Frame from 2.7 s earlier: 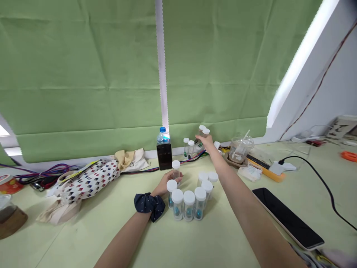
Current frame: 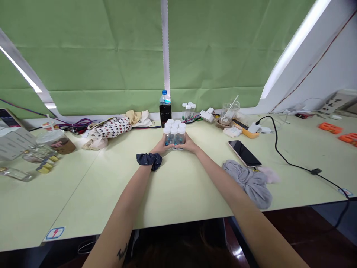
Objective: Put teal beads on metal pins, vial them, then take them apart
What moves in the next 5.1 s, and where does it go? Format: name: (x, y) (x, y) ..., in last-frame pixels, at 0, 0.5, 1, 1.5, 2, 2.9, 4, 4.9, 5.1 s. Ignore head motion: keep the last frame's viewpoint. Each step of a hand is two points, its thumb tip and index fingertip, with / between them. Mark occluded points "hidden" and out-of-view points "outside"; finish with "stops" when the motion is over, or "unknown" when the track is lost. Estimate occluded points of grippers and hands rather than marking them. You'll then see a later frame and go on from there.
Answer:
clear vial with white base: hidden hidden hidden hidden hidden (171, 161) (153, 160) (149, 156) (152, 161)
white vial cap: hidden hidden hidden hidden hidden (182, 153) hidden (191, 159) (191, 159)
left hand: (175, 145)/(172, 131) (172, 145)/(169, 134) (171, 147)/(166, 140) (171, 148)/(166, 144) (166, 165)/(168, 160) (170, 160)/(166, 155) (157, 153)/(152, 148) (151, 146)/(148, 146) (157, 149)/(153, 151)
right hand: (176, 147)/(179, 128) (176, 148)/(181, 130) (177, 149)/(184, 133) (178, 148)/(185, 134) (169, 153)/(171, 149) (180, 146)/(179, 148) (167, 158)/(163, 153) (173, 153)/(168, 149) (178, 146)/(172, 148)

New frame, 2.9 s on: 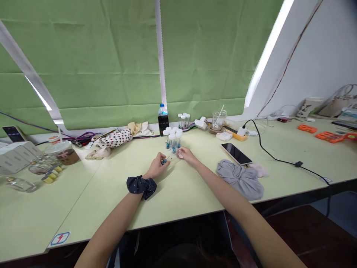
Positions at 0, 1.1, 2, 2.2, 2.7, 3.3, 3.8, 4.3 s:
clear vial with white base: (171, 157) (155, 155) (152, 153) (155, 155) (158, 156) (127, 156) (130, 153) (120, 151)
white vial cap: (180, 155) hidden (188, 159) stops
left hand: (170, 161)/(167, 158) (158, 155)/(154, 152) (153, 149)/(150, 150) (159, 151)/(155, 153) unknown
right hand: (178, 150)/(178, 152) (167, 158)/(164, 156) (172, 155)/(168, 152) (176, 148)/(171, 150) (174, 150)/(171, 152) (173, 161)/(172, 162) (171, 162)/(172, 164) (171, 155)/(173, 158)

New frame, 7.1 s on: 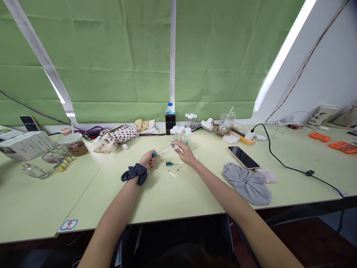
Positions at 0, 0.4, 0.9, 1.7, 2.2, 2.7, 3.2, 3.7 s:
clear vial with white base: (164, 151) (168, 154) (152, 151) (133, 146) (129, 145) (134, 147) stops
clear vial with white base: hidden hidden hidden hidden (188, 145) (174, 150) (170, 151) (167, 154)
white vial cap: (176, 147) (178, 153) (180, 159) (184, 152) (192, 159) stops
white vial cap: hidden hidden hidden hidden (189, 138) (184, 149) (180, 146) (178, 155)
teal bead on metal pin: (155, 155) (161, 154) (169, 158) stops
teal bead on metal pin: hidden hidden hidden hidden (188, 150) (165, 153) (162, 155) (158, 154)
left hand: (157, 152)/(157, 156) (162, 148)/(161, 154) (148, 144)/(148, 150) (133, 147)/(131, 146) (133, 151)/(130, 146) (171, 153)/(168, 147) (162, 148)/(162, 155) (162, 149)/(158, 154)
right hand: (175, 148)/(171, 145) (172, 159)/(167, 154) (176, 157)/(176, 158) (186, 157)/(184, 157) (189, 140)/(189, 135) (181, 142)/(182, 148) (178, 145)/(176, 144) (173, 158)/(167, 154)

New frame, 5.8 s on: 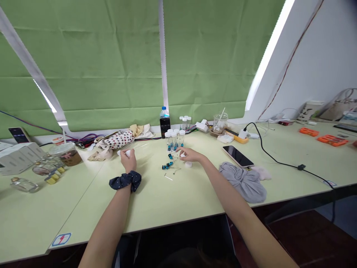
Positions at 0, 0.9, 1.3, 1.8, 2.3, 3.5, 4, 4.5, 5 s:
clear vial with white base: hidden hidden (181, 142) (179, 148) (170, 154) (149, 154) (140, 151) (135, 145) (132, 153)
white vial cap: (182, 155) (189, 143) (191, 156) stops
white vial cap: hidden hidden (183, 135) (190, 143) (180, 149) (179, 160) (181, 158) (190, 145) hidden
teal bead on metal pin: hidden hidden (183, 147) (175, 152) (162, 157) (170, 155) stops
right hand: (181, 160)/(176, 153) (183, 145)/(186, 144) (181, 138)/(181, 132) (184, 139)/(189, 145) (177, 145)/(179, 150) (174, 158)/(174, 158) (176, 156)/(176, 155) (188, 145)/(191, 145) (180, 142)/(175, 131)

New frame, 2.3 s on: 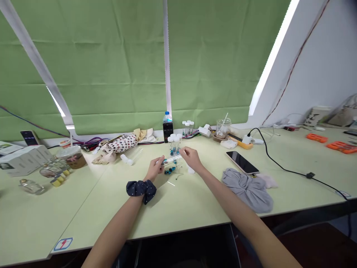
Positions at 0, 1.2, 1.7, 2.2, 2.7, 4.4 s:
clear vial with white base: (173, 159) (152, 158) (143, 156) (138, 149) (135, 157) (136, 157)
white vial cap: (183, 154) (182, 165) (184, 163) (193, 150) hidden (192, 155)
teal bead on metal pin: (165, 162) (172, 160) (174, 160) stops
left hand: (164, 157)/(165, 164) (154, 154)/(148, 159) (146, 153)/(140, 154) (139, 158)/(137, 159) (138, 162)/(140, 159) unknown
right hand: (180, 150)/(181, 155) (177, 163)/(176, 163) (179, 161)/(179, 160) (191, 150)/(194, 149) (183, 146)/(178, 135) (173, 166)/(166, 160)

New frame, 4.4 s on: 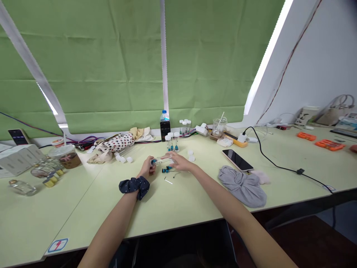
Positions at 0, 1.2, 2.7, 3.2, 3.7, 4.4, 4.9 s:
clear vial with white base: (162, 160) (149, 157) (142, 154) (142, 154) (142, 154) hidden hidden
clear vial with white base: hidden hidden (164, 150) (163, 157) (161, 158) (154, 158) (147, 152)
teal bead on metal pin: (154, 162) (176, 157) stops
teal bead on metal pin: hidden hidden (158, 153) (158, 160) (154, 160) (173, 159) (175, 160)
right hand: (171, 165)/(163, 158) (186, 149)/(189, 149) (173, 144)/(176, 145) (174, 150)/(175, 153) (171, 162)/(165, 156) (184, 161)/(176, 164) (195, 147)/(197, 145)

